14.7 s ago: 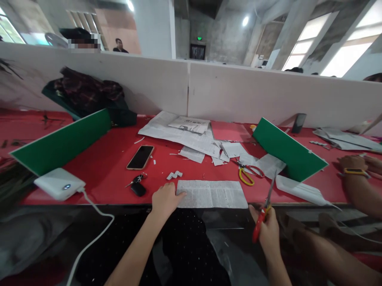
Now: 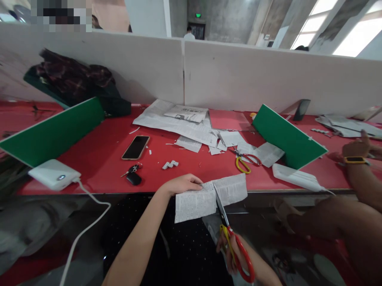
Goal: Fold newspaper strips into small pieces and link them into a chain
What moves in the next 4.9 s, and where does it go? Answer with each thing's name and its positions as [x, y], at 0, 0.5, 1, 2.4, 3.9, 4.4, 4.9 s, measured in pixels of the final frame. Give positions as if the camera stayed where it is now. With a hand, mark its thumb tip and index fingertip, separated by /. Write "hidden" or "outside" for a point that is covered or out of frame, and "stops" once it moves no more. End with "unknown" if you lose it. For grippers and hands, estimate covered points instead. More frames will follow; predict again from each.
large scissors with red and yellow handles: hidden hidden [232, 209] [224, 192] [237, 209] [228, 206] [257, 201]
newspaper piece: [206, 199] [199, 202] [201, 191] [186, 183] [189, 178] [187, 180] [185, 181]
left hand: [204, 189]/[206, 190] [204, 187]/[206, 188] [206, 173]/[208, 173] [192, 165]/[195, 165] [190, 162]/[194, 159] [189, 167]/[193, 164] [187, 167]/[191, 166]

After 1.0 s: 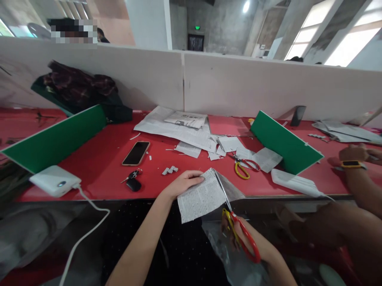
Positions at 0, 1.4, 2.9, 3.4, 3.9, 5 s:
large scissors with red and yellow handles: [232, 215] [223, 198] [236, 215] [227, 213] [256, 207] [226, 163]
newspaper piece: [201, 197] [186, 189] [188, 184] [187, 185] [185, 187] [173, 194]
left hand: [205, 179]/[208, 179] [192, 171]/[195, 171] [190, 168]/[194, 165] [189, 173]/[193, 170] [187, 173]/[191, 172] [178, 175]/[183, 175]
right hand: [231, 220]/[224, 229] [222, 200]/[216, 202] [241, 218]/[230, 229] [233, 221]/[220, 228] [247, 213]/[241, 215] [221, 169]/[223, 166]

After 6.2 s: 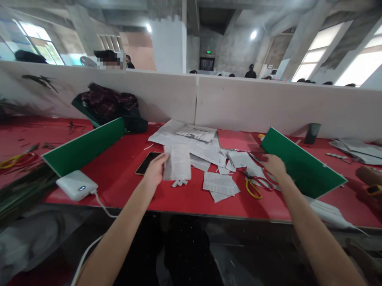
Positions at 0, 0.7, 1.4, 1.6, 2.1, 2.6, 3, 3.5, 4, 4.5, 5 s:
newspaper piece: [177, 163] [207, 172] [215, 171] [210, 179] [196, 158] [211, 177] [212, 187] [210, 190] [212, 187] stops
newspaper piece: [220, 186] [220, 186] [220, 186] [220, 186] [215, 185] [244, 179] stops
left hand: [171, 154]/[170, 153] [204, 166]/[204, 163] [175, 156]/[164, 146] [193, 158]/[191, 151] [189, 158]/[188, 157] [203, 176]/[203, 173] [201, 177]/[204, 180] [207, 190]/[208, 173] [210, 187]/[210, 186] [209, 188]/[211, 185] [205, 187]/[211, 179]
right hand: [257, 161]/[258, 158] [215, 167]/[213, 163] [221, 165]/[221, 158] [213, 173]/[211, 166] [218, 174]/[211, 175] [224, 177]/[222, 172] [223, 188]/[222, 187] [226, 181]/[221, 176] [224, 182]/[224, 179] [225, 182]/[227, 177] [226, 182]/[229, 177]

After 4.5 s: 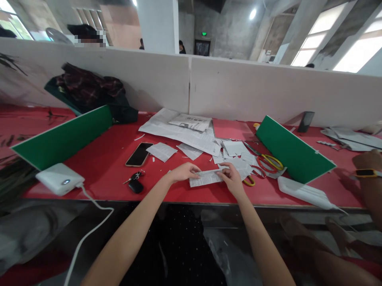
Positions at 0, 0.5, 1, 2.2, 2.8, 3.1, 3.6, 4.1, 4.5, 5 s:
newspaper piece: [206, 178] [207, 176] [207, 177] [207, 185] [208, 185] [207, 185] [205, 185] [202, 185] [203, 185] [197, 185]
left hand: [201, 178]/[204, 175] [198, 177]/[204, 169] [198, 180]/[202, 169] [196, 186]/[199, 174] [198, 193]/[203, 196] [205, 206]/[209, 189] [205, 205]/[206, 193] [204, 208]/[205, 195] [204, 207]/[208, 191] [204, 208]/[204, 196]
right hand: [218, 171]/[220, 166] [219, 172]/[222, 166] [220, 171]/[221, 167] [218, 182]/[220, 175] [218, 182]/[220, 176] [218, 182]/[221, 176] [212, 191]/[205, 187] [210, 178]/[206, 180] [215, 177]/[212, 177] [203, 183]/[199, 185]

